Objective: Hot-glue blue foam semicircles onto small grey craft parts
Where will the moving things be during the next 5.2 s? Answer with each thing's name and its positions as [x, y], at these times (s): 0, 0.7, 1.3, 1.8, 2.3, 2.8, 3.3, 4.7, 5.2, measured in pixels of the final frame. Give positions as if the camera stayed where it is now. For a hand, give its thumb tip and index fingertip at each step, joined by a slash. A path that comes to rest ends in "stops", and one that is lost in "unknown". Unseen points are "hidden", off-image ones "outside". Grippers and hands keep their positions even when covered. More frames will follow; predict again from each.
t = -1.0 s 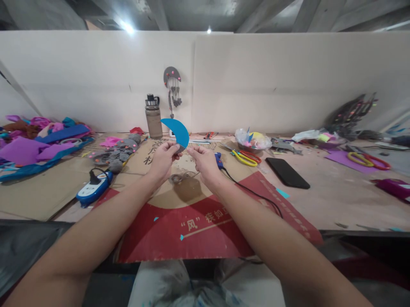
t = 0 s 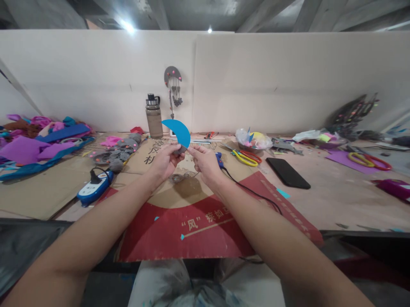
blue foam crescent: [180, 131] [180, 135] [190, 135] [195, 135] [198, 137] [194, 136] [173, 129] [177, 135] [180, 136]
left hand: [181, 145]/[179, 145] [187, 147]/[185, 151] [191, 155]/[190, 153] [189, 148]/[187, 150] [187, 147]/[184, 149] [183, 144]/[183, 147] [164, 139]/[164, 143] [168, 142]/[168, 145] [170, 143]/[170, 147]
right hand: [188, 148]/[190, 150] [190, 146]/[191, 150] [189, 148]/[188, 151] [191, 149]/[194, 148] [193, 148]/[194, 150] [188, 152]/[190, 156] [199, 149]/[207, 147] [192, 148]/[198, 151] [199, 157]/[203, 148]

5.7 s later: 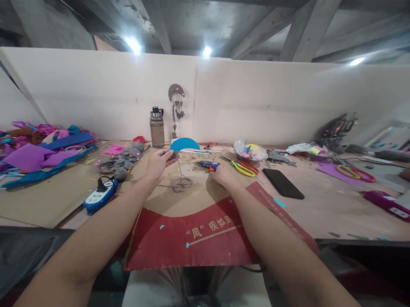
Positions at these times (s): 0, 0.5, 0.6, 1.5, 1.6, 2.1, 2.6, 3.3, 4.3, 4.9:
blue hot glue gun: [210, 165] [229, 140] [214, 140] [195, 156] [195, 156] [194, 156] [195, 156] [197, 155] [193, 159] [202, 169]
right hand: [209, 169]/[217, 169] [218, 154]/[222, 148] [208, 154]/[211, 147] [194, 165]/[192, 155] [194, 166]/[192, 157] [194, 166]/[192, 156] [194, 166]/[192, 156] [196, 165]/[194, 154] [195, 167]/[193, 157] [204, 163]/[206, 167]

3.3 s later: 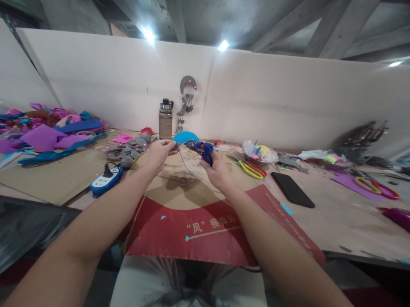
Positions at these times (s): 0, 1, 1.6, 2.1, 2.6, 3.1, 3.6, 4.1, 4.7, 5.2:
blue foam crescent: [186, 136] [189, 138] [193, 140] [203, 143] [206, 143] [207, 142] [207, 142] [210, 143] [197, 140] [190, 137]
blue hot glue gun: [204, 150] [200, 153] [207, 164] stops
left hand: [177, 141]/[177, 144] [178, 141]/[178, 144] [183, 144]/[184, 146] [194, 147]/[193, 149] [195, 147]/[195, 150] [195, 147]/[195, 150] [195, 147]/[195, 150] [196, 149]/[197, 153] [204, 157]/[200, 154] [197, 154]/[197, 153]
right hand: [202, 160]/[201, 148] [201, 162]/[200, 151] [210, 159]/[212, 163] [202, 150]/[202, 156] [204, 149]/[204, 154] [203, 150]/[204, 155] [204, 149]/[205, 154] [202, 150]/[202, 155] [201, 152]/[200, 155] [205, 152]/[205, 154]

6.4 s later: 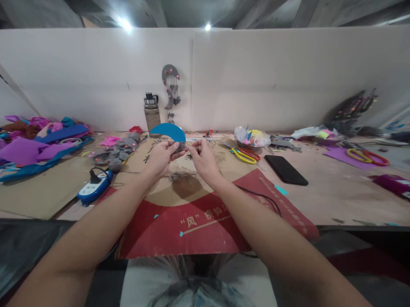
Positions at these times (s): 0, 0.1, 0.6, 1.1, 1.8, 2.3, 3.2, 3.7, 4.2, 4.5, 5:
blue foam crescent: [170, 130] [170, 130] [168, 129] [173, 131] [174, 131] [177, 131] [196, 137] [192, 135] [195, 135] [195, 135] [199, 135]

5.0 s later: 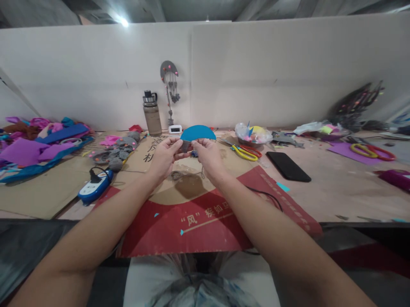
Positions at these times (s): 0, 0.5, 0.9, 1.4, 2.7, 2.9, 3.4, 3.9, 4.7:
blue foam crescent: [198, 132] [197, 134] [192, 135] [173, 139] [167, 130] [159, 131] [159, 134] stops
left hand: [184, 140]/[183, 141] [181, 143]/[183, 145] [187, 143]/[186, 148] [188, 148]/[189, 151] [177, 141]/[176, 142] [169, 140]/[167, 141] [167, 143]/[167, 143] stops
right hand: [192, 140]/[191, 145] [187, 143]/[186, 148] [188, 144]/[187, 147] [187, 144]/[185, 147] [192, 147]/[194, 151] [199, 141]/[198, 145] [188, 145]/[190, 146] [190, 139]/[194, 149] [187, 148]/[191, 151]

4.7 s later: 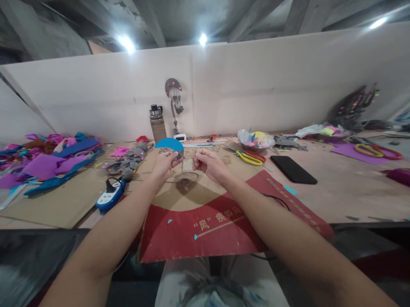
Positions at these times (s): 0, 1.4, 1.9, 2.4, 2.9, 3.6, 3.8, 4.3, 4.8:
blue foam crescent: [170, 144] [185, 148] [184, 147] [182, 147] [187, 147] [185, 148] [189, 147] [191, 147] [184, 147]
left hand: [179, 152]/[177, 154] [191, 159]/[191, 160] [191, 157]/[190, 159] [191, 159]/[188, 161] [195, 165]/[194, 164] [190, 162]/[189, 164] [193, 164]/[192, 166] [191, 165]/[195, 168] [189, 159]/[189, 161]
right hand: [196, 155]/[199, 159] [201, 149]/[201, 152] [194, 161]/[192, 161] [195, 155]/[196, 159] [193, 161]/[191, 162] [193, 161]/[192, 158] [195, 159]/[193, 159] [196, 160]/[195, 162] [206, 149]/[207, 151]

